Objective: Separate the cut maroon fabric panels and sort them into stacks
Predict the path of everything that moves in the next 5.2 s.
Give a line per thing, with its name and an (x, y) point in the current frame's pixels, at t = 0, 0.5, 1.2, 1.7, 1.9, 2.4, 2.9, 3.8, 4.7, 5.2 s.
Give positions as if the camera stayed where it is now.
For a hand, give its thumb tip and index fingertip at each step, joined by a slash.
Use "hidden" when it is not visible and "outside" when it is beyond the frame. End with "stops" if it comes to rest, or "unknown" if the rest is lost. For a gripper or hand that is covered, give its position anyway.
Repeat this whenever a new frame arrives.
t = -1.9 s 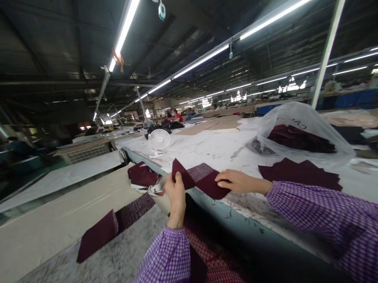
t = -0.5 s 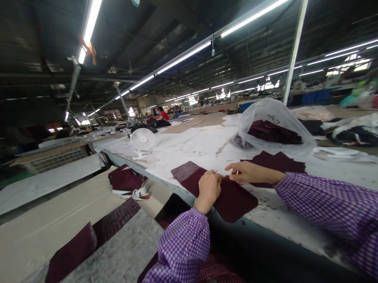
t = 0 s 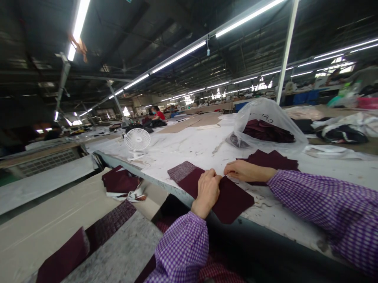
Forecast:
maroon fabric panel: (231, 200) (231, 200) (231, 201) (231, 201) (230, 201) (227, 201) (228, 202) (235, 197) (266, 164) (266, 164)
left hand: (218, 179)/(222, 180) (218, 179)/(223, 181) (219, 181)/(224, 182) (219, 181)/(225, 182) (214, 184)/(218, 185) (207, 187)/(209, 190) (201, 188)/(203, 187) (207, 202)/(203, 190) (184, 176)/(186, 178) (188, 180)/(186, 189)
right hand: (230, 174)/(226, 178) (228, 175)/(229, 178) (229, 176)/(224, 179) (231, 177)/(223, 179) (232, 180)/(223, 183) (235, 181)/(215, 184) (230, 181)/(211, 185) (227, 181)/(224, 181) (199, 184)/(198, 185) (195, 169)/(197, 173)

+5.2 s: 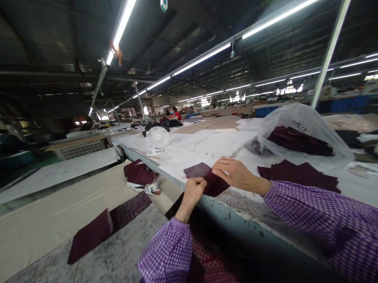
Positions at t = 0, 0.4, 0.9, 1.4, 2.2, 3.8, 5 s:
maroon fabric panel: (214, 182) (214, 180) (161, 170) (192, 183) (252, 209) (245, 208) (245, 207)
left hand: (205, 182)/(203, 190) (203, 181)/(201, 188) (158, 169)/(158, 172) (233, 207)/(235, 208) (236, 188)/(242, 188) (221, 190)/(224, 193) (218, 192)/(215, 190)
right hand: (214, 172)/(215, 175) (214, 178)/(214, 181) (212, 184)/(209, 180) unknown

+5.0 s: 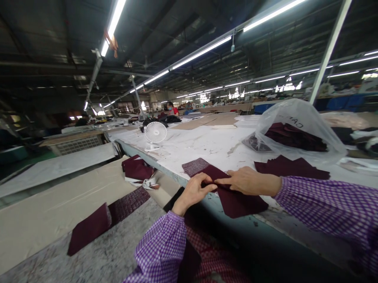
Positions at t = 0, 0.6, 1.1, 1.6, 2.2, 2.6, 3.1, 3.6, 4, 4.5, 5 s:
maroon fabric panel: (241, 200) (288, 173) (296, 169) stops
maroon fabric panel: (213, 173) (213, 173) (211, 175) (213, 177) (214, 177) (215, 177) (169, 168) (225, 176) (232, 198) (240, 196) (240, 196)
left hand: (215, 186)/(212, 184) (214, 192)/(213, 186) (202, 175)/(201, 174) (210, 175)/(207, 176) (210, 181)/(210, 183) (210, 175)/(208, 177) (165, 165)/(166, 165) (219, 188)/(224, 184) (222, 176)/(220, 171) (226, 179)/(231, 179) (225, 178)/(232, 179)
right hand: (232, 186)/(218, 181) (283, 162)/(282, 159) (224, 175)/(217, 175) (218, 181)/(217, 184) (217, 174)/(214, 176) (215, 166)/(209, 165) (212, 180)/(209, 177) (223, 166)/(218, 167) (232, 185)/(223, 170) (241, 174)/(238, 177) (241, 175)/(241, 179)

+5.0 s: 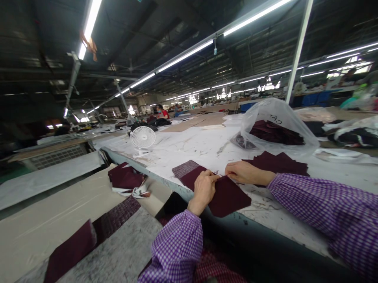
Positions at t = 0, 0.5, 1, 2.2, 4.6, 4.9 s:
maroon fabric panel: (228, 197) (227, 197) (222, 198) (219, 199) (277, 165) (277, 165)
maroon fabric panel: (191, 178) (191, 178) (191, 178) (191, 178) (199, 176) (152, 171)
left hand: (215, 179)/(222, 179) (215, 180)/(223, 182) (206, 182)/(211, 183) (197, 183)/(202, 184) (191, 177)/(193, 178) (150, 170)/(153, 172)

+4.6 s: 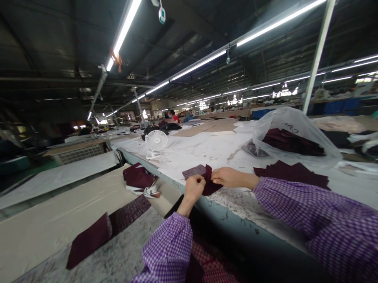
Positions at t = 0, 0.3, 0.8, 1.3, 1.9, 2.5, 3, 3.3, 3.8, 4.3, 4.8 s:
maroon fabric panel: (210, 180) (166, 172) (223, 183) (238, 200) (237, 203) (238, 204) (236, 203) (235, 203) (234, 202) (235, 201) (283, 180)
left hand: (201, 181)/(203, 182) (163, 172)/(166, 173) (217, 196)/(221, 199) (226, 183)/(229, 182) (229, 185)/(234, 185) (228, 185)/(234, 186) (216, 186)/(220, 190) (215, 187)/(219, 190) (207, 188)/(210, 187) (206, 184)/(207, 184) (215, 189)/(214, 188)

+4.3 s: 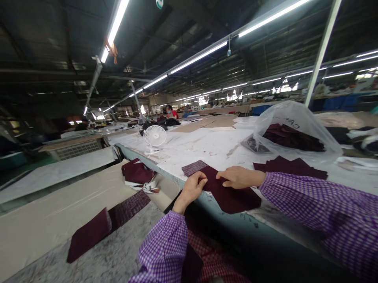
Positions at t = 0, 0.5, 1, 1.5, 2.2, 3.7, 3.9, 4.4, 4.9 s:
maroon fabric panel: (236, 197) (284, 175) (281, 176) (293, 168) stops
maroon fabric panel: (210, 175) (210, 175) (211, 176) (211, 177) (210, 170) (238, 195) stops
left hand: (206, 180)/(207, 180) (215, 184)/(214, 184) (205, 180)/(210, 181) (203, 178)/(205, 179) (205, 182)/(207, 185) (229, 179)/(234, 180) (229, 179)/(234, 181) (229, 179)/(235, 180) (225, 180)/(230, 181)
right hand: (226, 184)/(217, 180) (275, 160)/(275, 162) (283, 167)/(278, 162) unknown

